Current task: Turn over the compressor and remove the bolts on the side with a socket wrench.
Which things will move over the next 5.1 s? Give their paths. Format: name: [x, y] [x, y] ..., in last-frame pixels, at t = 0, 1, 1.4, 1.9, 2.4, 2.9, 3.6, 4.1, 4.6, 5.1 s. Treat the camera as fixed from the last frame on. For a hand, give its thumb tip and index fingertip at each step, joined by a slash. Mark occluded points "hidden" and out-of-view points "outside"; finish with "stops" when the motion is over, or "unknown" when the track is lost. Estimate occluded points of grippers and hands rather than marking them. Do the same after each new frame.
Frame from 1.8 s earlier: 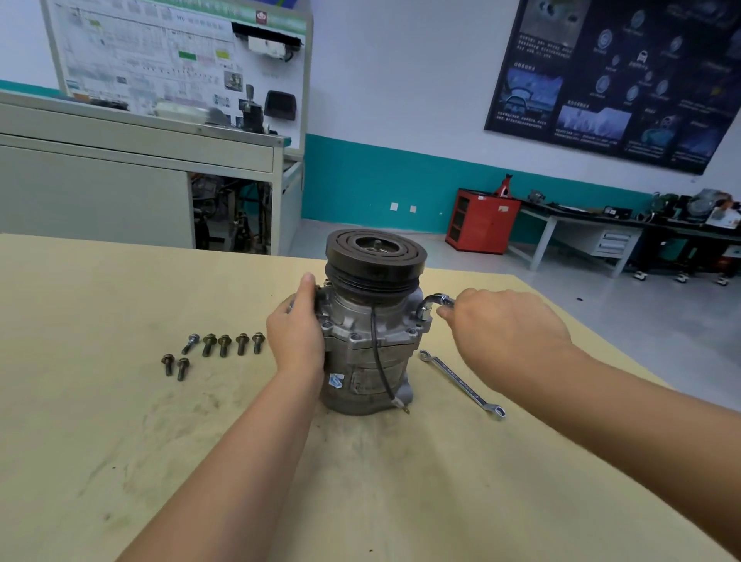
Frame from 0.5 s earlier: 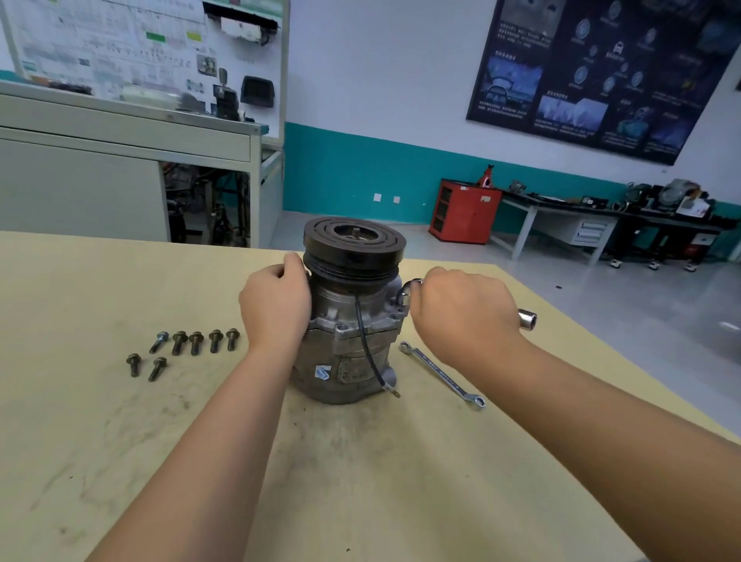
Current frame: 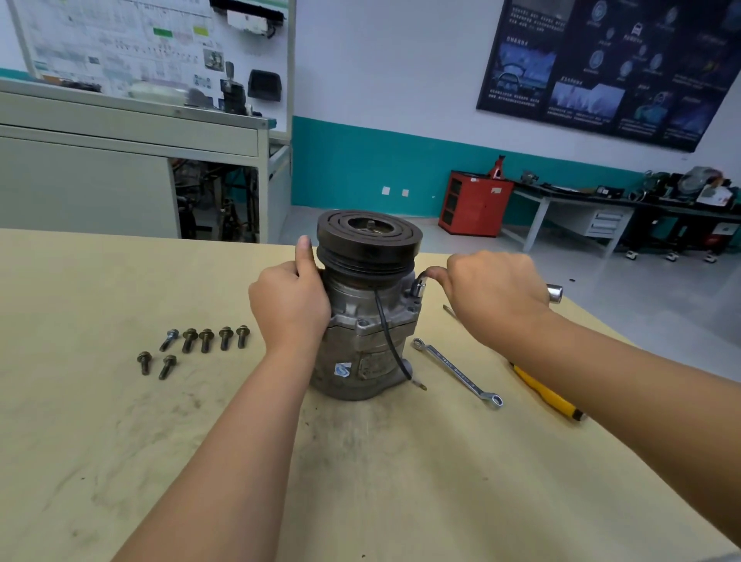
chrome L-shaped socket wrench: [480, 285] [447, 271] [473, 212] [482, 287] [465, 290] [480, 282] [439, 281] [436, 279] [459, 227] [433, 228]
left hand: [297, 235]/[304, 296] [309, 228]/[303, 264] [309, 240]/[304, 264] [281, 249]/[288, 289] [277, 249]/[292, 291] [290, 231]/[306, 282] [305, 251]/[314, 254] [311, 265]/[324, 262] [312, 253]/[323, 274] [298, 243]/[319, 276]
right hand: [447, 268]/[442, 274] [400, 282]/[438, 285] [440, 218]/[462, 236] [435, 265]/[457, 285] [440, 282]/[425, 276] [421, 270]/[442, 282] [399, 285]/[421, 296] [399, 279]/[417, 295] [448, 169]/[439, 193] [424, 180]/[430, 177]

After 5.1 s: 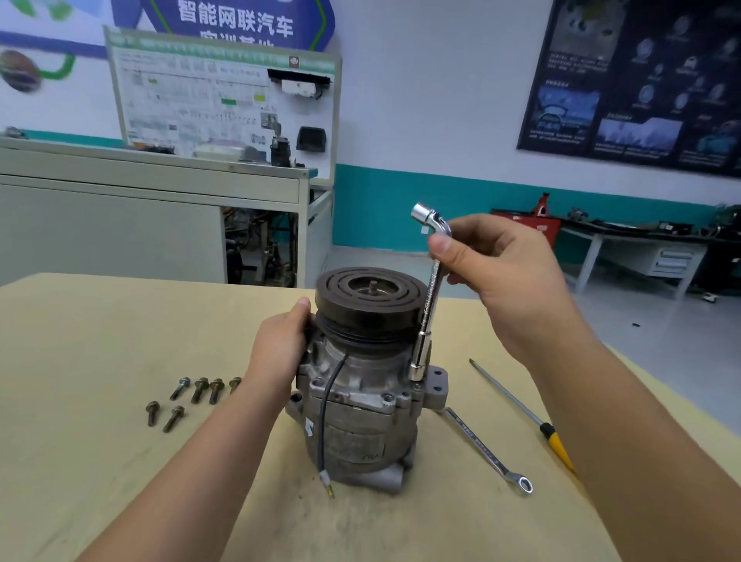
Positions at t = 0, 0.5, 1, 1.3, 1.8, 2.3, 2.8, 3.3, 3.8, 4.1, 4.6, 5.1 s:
left hand: [308, 296]/[326, 330] [307, 304]/[325, 329] [293, 240]/[328, 260] [448, 308]/[440, 308] [453, 308]/[449, 302] [450, 298]/[450, 298] [463, 294]/[446, 304] [453, 293]/[445, 292] [446, 292]/[445, 295] [460, 291]/[443, 298] [464, 296]/[437, 300] [448, 295]/[452, 297]
right hand: [423, 238]/[428, 237] [427, 241]/[431, 242] [420, 245]/[415, 250] [432, 243]/[424, 250] [403, 243]/[432, 263] [419, 244]/[423, 268] [433, 245]/[432, 243] [417, 255]/[426, 249] [428, 254]/[432, 232] [419, 256]/[435, 257] [412, 253]/[432, 259] [428, 254]/[435, 244]

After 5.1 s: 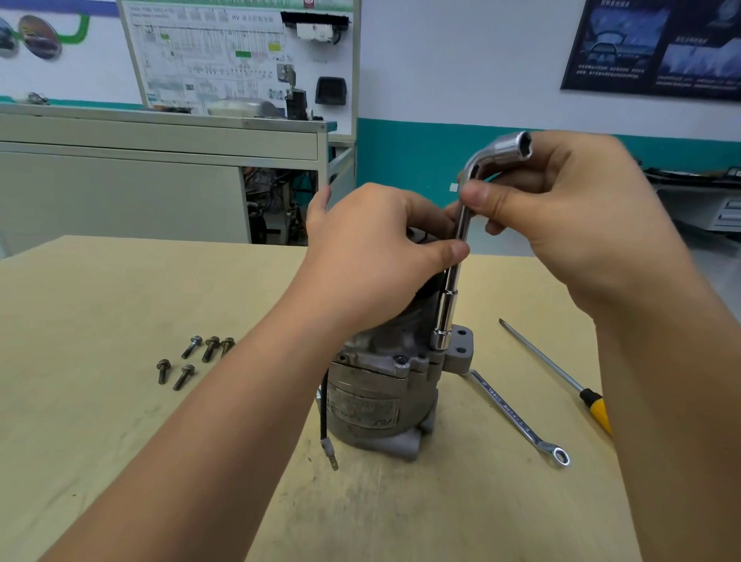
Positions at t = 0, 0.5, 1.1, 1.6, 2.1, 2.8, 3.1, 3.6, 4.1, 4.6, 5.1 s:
left hand: [473, 236]/[478, 236] [480, 230]/[453, 237] [489, 233]/[463, 232] [477, 228]/[473, 232] [492, 235]/[452, 252] [477, 229]/[467, 229] [468, 233]/[468, 235] [475, 230]/[474, 238] [490, 237]/[448, 245] [483, 211]/[464, 171] [464, 227]/[485, 161]
right hand: [449, 184]/[457, 167] [449, 187]/[454, 179] [435, 200]/[453, 206] [448, 198]/[450, 196] [437, 208]/[438, 203] [443, 194]/[443, 213] [446, 197]/[444, 212] [446, 197]/[433, 195] [435, 193]/[453, 194] [445, 186]/[449, 172] [446, 185]/[453, 171]

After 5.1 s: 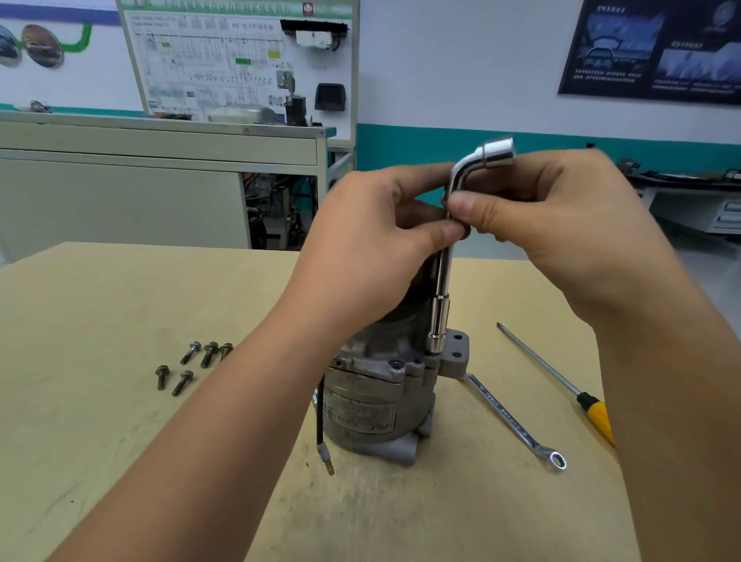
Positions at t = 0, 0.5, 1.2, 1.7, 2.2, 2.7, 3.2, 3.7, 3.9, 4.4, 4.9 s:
left hand: [458, 233]/[477, 169] [480, 229]/[472, 184] [455, 230]/[478, 179] [471, 225]/[485, 157] [462, 227]/[479, 190] [466, 231]/[474, 173] [477, 234]/[474, 215] [461, 231]/[470, 186] [467, 233]/[469, 191] [473, 235]/[470, 201] [466, 231]/[474, 189]
right hand: [438, 193]/[445, 179] [420, 194]/[442, 211] [437, 191]/[427, 202] [438, 187]/[442, 191] [433, 187]/[433, 203] [437, 189]/[429, 223] [419, 198]/[432, 213] [439, 190]/[433, 221] [433, 190]/[430, 224] [413, 204]/[440, 229] [434, 199]/[433, 234]

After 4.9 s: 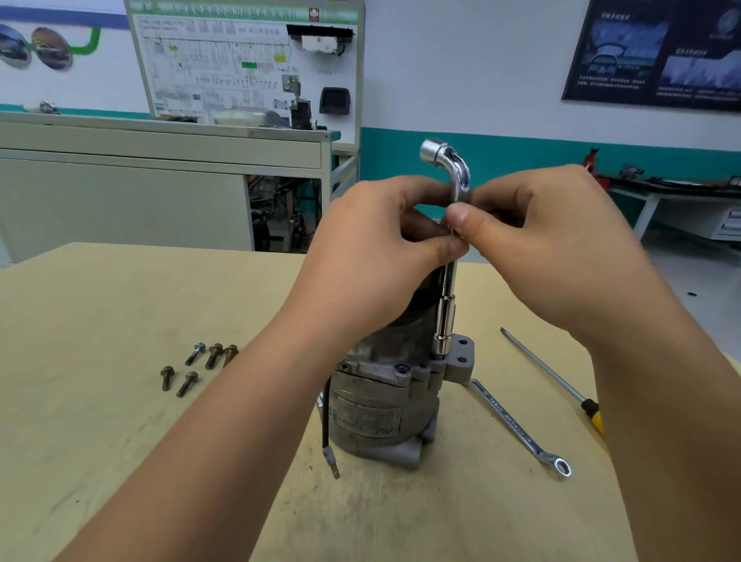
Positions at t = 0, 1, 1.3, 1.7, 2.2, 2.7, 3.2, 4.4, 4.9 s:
left hand: [474, 237]/[483, 196] [474, 252]/[480, 224] [474, 251]/[479, 213] [488, 257]/[478, 228] [479, 250]/[484, 209] [484, 253]/[481, 220] [471, 242]/[479, 206] [475, 223]/[482, 206] [474, 234]/[477, 222]
right hand: [443, 205]/[441, 239] [439, 208]/[449, 239] [440, 206]/[439, 237] [426, 207]/[458, 238] [440, 202]/[443, 244] [429, 210]/[454, 236] [438, 202]/[439, 230] [445, 175]/[465, 162] [445, 160]/[423, 125]

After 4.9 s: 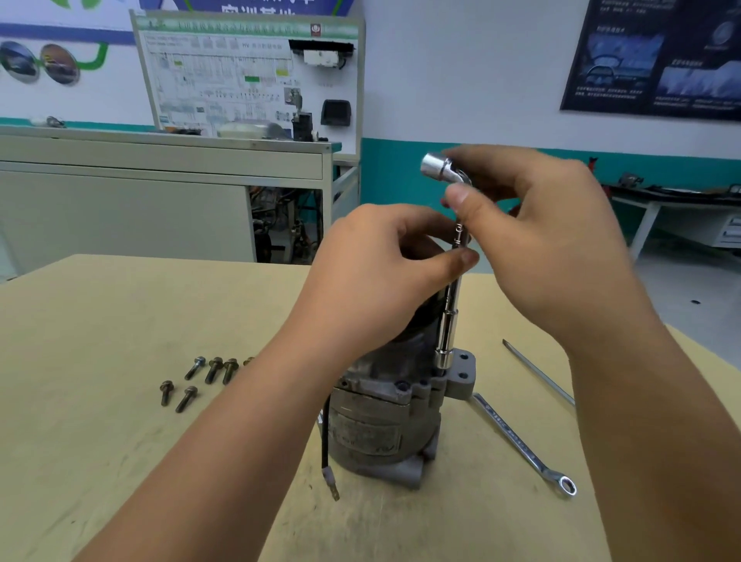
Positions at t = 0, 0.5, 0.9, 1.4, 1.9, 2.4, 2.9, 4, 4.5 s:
left hand: [473, 251]/[476, 239] [471, 246]/[459, 259] [471, 249]/[454, 267] [475, 252]/[464, 259] [476, 254]/[460, 269] [482, 257]/[467, 264] [484, 257]/[465, 267] [485, 269]/[463, 280] [479, 269]/[458, 279]
right hand: [443, 178]/[421, 144] [457, 196]/[428, 161] [463, 197]/[466, 170] [451, 173]/[472, 164] [445, 209]/[426, 167] [453, 203]/[478, 183] [423, 192]/[473, 183] [451, 198]/[499, 199] [430, 198]/[446, 198]

